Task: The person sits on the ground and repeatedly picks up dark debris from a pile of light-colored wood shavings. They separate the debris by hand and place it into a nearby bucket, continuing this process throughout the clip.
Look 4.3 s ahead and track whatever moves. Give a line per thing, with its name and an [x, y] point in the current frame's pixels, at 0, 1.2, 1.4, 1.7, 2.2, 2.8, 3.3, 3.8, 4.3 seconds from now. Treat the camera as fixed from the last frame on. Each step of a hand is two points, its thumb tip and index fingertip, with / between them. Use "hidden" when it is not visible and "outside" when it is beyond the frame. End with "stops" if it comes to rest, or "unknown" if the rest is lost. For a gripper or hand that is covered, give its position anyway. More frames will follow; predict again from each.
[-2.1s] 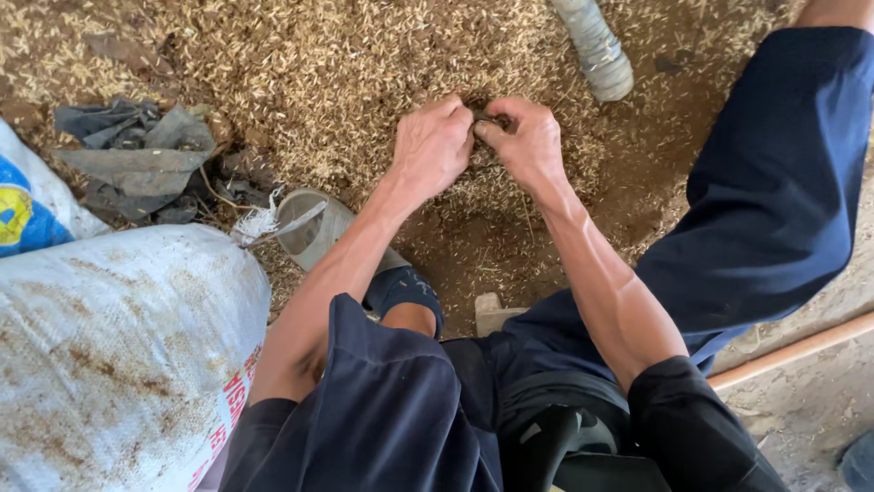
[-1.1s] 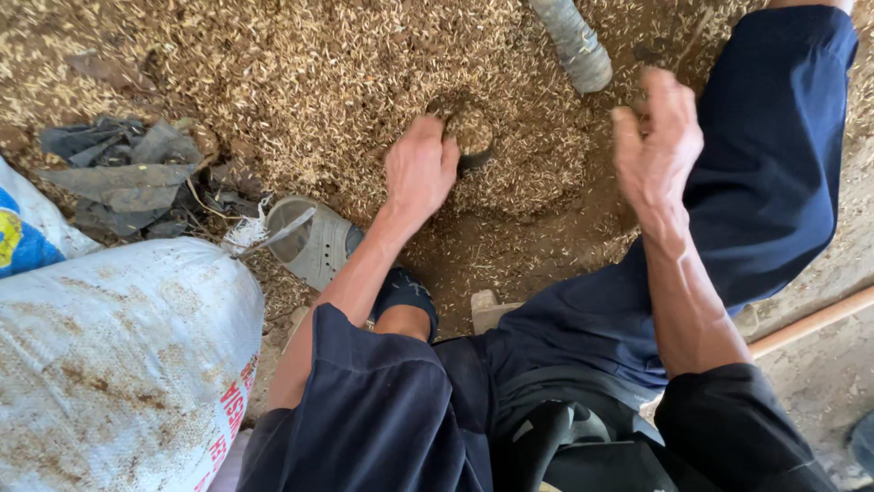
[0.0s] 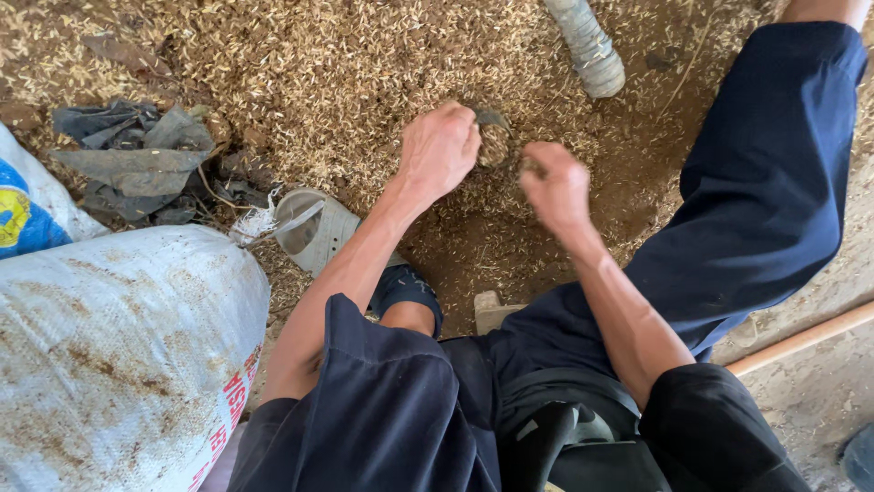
small black plastic planting bag: [489, 137] [471, 125] [463, 124] [466, 113] [464, 117] [470, 124] [467, 125] [457, 135] [469, 128]
left hand: [465, 133]/[461, 143] [437, 122]/[443, 125] [436, 128]/[433, 99] [446, 104]/[447, 97] [444, 131]/[448, 130] [449, 121]/[449, 124] [450, 120]/[442, 95] [441, 144]/[440, 138] [454, 130]/[448, 102]
right hand: [527, 168]/[523, 144] [479, 117]/[482, 89] [497, 125]/[496, 101] [478, 121]/[476, 107] [483, 105]/[487, 81] [475, 117]/[477, 108] [503, 124]/[504, 95] [461, 135]/[466, 116] [484, 145]/[493, 126]

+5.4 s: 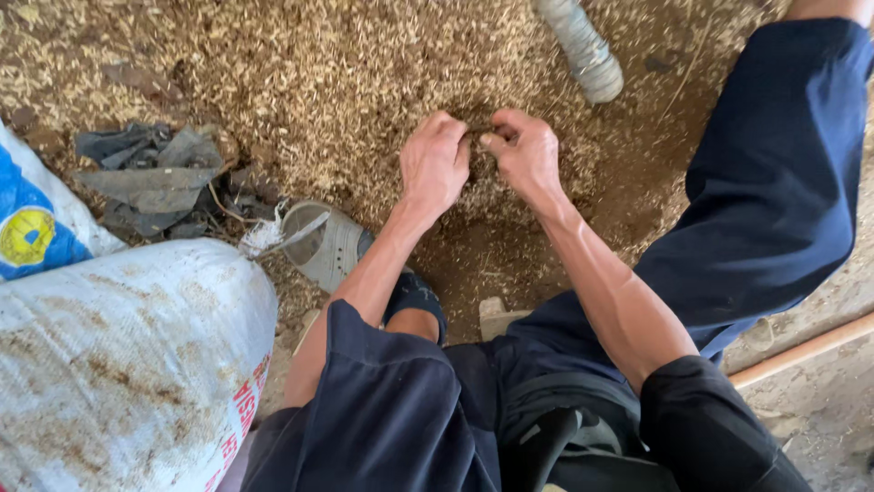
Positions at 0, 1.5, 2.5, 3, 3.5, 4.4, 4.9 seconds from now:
small black plastic planting bag: [478, 137] [483, 144] [477, 138] [473, 136] [471, 140] [476, 132] outside
left hand: [462, 142]/[460, 139] [452, 146]/[462, 135] [461, 157]/[460, 132] [418, 206]/[403, 167] [408, 208]/[376, 166] [398, 198]/[362, 154] [401, 198]/[360, 156]
right hand: [490, 138]/[490, 125] [512, 162]/[505, 132] [477, 153]/[483, 114] [461, 147]/[481, 107] unknown

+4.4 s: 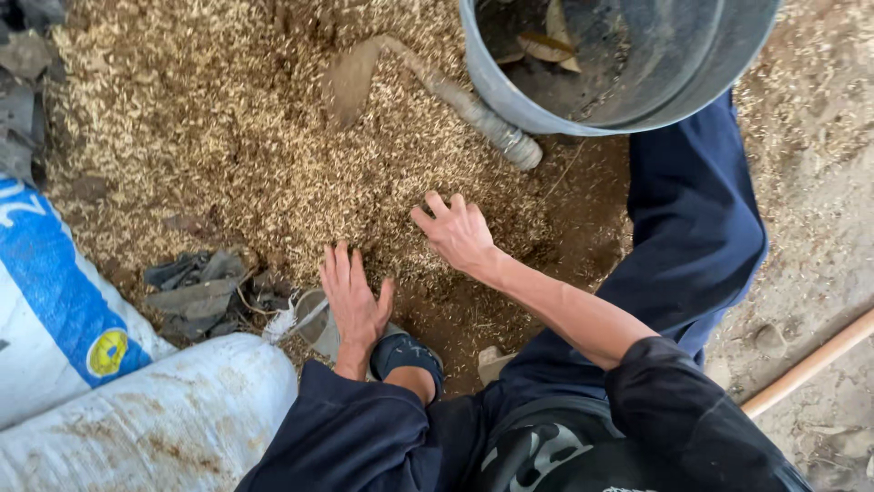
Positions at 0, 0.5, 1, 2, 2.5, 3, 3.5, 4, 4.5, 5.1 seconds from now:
small black plastic planting bag: [440, 216] [556, 21] outside outside hidden hidden hidden hidden hidden hidden
small black plastic planting bag: hidden hidden hidden hidden hidden [177, 225] [406, 218] [368, 224] [402, 229] [423, 256]
crumpled blue-black plastic bag: hidden hidden hidden hidden hidden [184, 211] [413, 135] stops
folded black plastic bag: hidden hidden hidden hidden hidden hidden hidden [442, 226] [483, 152] [483, 152]
left hand: [389, 280]/[354, 250] [389, 280]/[352, 252] [388, 277]/[350, 253] [401, 274]/[368, 244] [304, 247]/[311, 233] [169, 220]/[164, 234] [391, 235]/[396, 242] [365, 250]/[378, 249] [390, 260]/[399, 274] [403, 257]/[409, 254]
right hand: [431, 241]/[417, 210] [563, 56]/outside outside [532, 11]/outside unknown

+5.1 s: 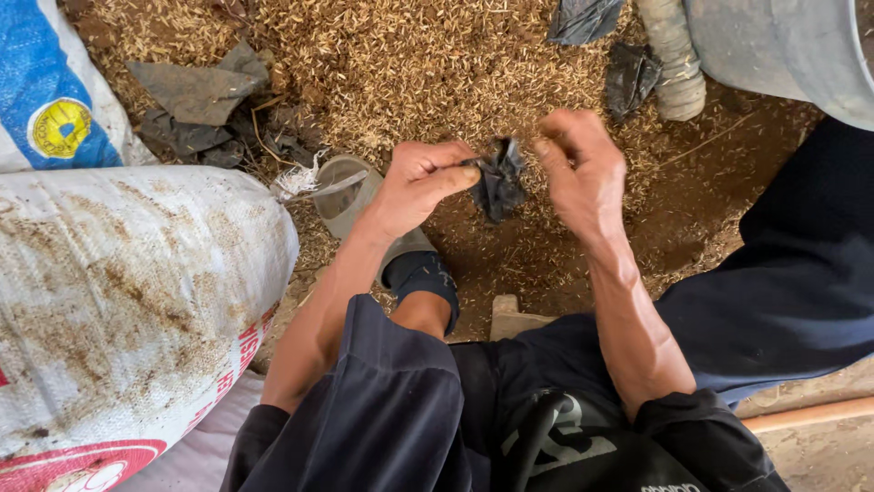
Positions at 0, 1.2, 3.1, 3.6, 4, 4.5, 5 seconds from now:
small black plastic planting bag: [497, 180] [506, 179] [320, 165] [349, 128] [481, 92] [500, 99] [505, 102]
left hand: [473, 172]/[480, 170] [491, 195]/[486, 177] [294, 156]/[287, 137] [318, 118]/[316, 98] [452, 90]/[451, 66] [470, 95]/[469, 68] [476, 103]/[477, 79]
right hand: [534, 150]/[533, 142] [537, 182]/[527, 169] [393, 112]/[377, 29] [443, 164]/[421, 94] [541, 124]/[540, 109] [633, 117]/[593, 91] [609, 102]/[566, 94]

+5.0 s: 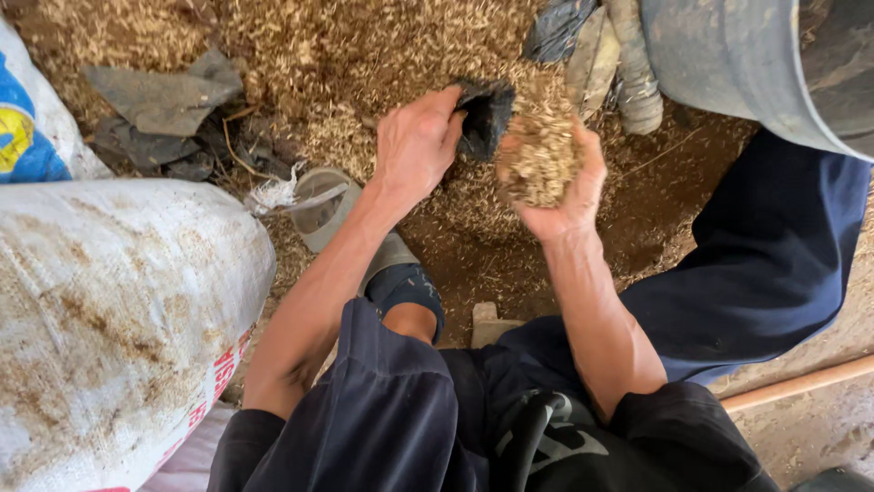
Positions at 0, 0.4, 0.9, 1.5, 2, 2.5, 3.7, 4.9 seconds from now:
small black plastic planting bag: [483, 118] [467, 118] [464, 114] [487, 132] [501, 140] [462, 85] [454, 134] [464, 125]
left hand: [455, 118]/[457, 95] [422, 121]/[442, 89] [435, 120]/[441, 97] [453, 116]/[441, 129] [474, 134]/[458, 151] [447, 111]/[428, 96] [447, 157]/[435, 159] [459, 112]/[444, 105]
right hand: [581, 120]/[541, 111] [515, 121]/[508, 84] [484, 101]/[478, 85] [507, 119]/[503, 116] [532, 121]/[528, 118] [483, 216]/[489, 155] [506, 127]/[497, 87] [484, 105]/[477, 101]

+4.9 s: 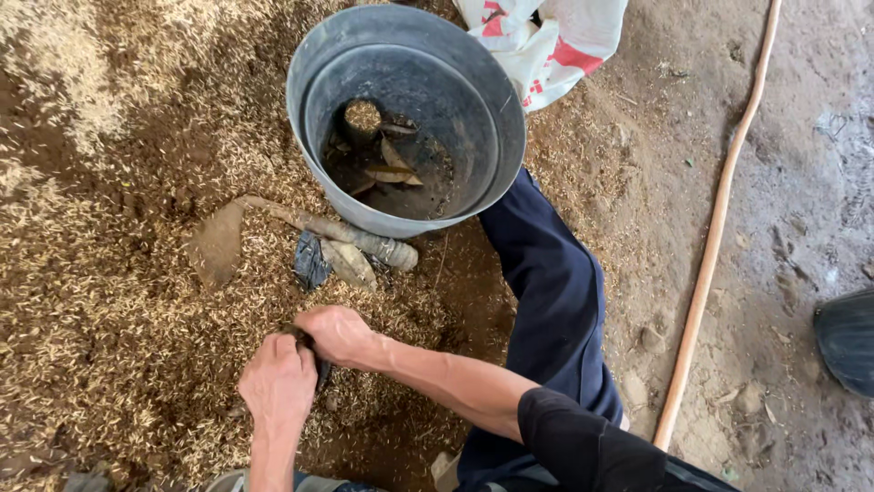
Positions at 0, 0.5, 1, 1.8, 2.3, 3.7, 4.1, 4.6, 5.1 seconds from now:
small black plastic planting bag: [309, 353] [305, 353] [315, 344] [316, 350] [315, 345] [343, 348] [335, 348] [334, 345] [331, 340]
left hand: [298, 350]/[287, 353] [292, 360]/[288, 357] [289, 349]/[282, 359] [297, 361]/[293, 362] [281, 358]/[275, 367] [330, 361]/[319, 374] [327, 372]/[324, 386] [322, 363]/[316, 366] [321, 356]/[316, 358]
right hand: [310, 332]/[305, 333] [299, 337]/[292, 335] [343, 340]/[336, 330] [316, 340]/[301, 330] [342, 327]/[337, 325] [397, 375]/[380, 373] [376, 323]/[367, 326] [348, 327]/[341, 311] [342, 344]/[323, 326]

